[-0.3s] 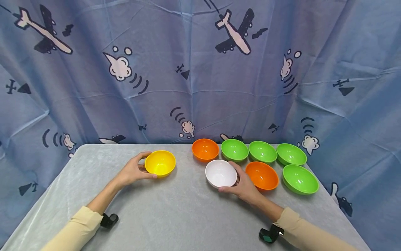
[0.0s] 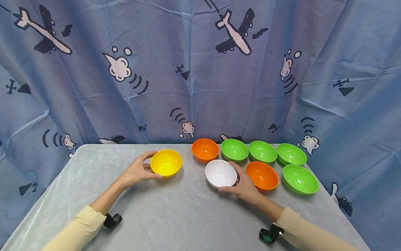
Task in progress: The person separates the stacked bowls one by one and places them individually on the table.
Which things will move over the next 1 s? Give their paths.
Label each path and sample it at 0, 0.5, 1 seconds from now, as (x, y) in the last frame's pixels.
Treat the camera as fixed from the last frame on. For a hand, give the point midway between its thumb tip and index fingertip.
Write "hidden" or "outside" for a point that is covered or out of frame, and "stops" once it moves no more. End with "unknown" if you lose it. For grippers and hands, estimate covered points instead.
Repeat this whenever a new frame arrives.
yellow plastic bowl: (166, 163) (179, 167) (186, 172)
left hand: (167, 163) (179, 167) (186, 171)

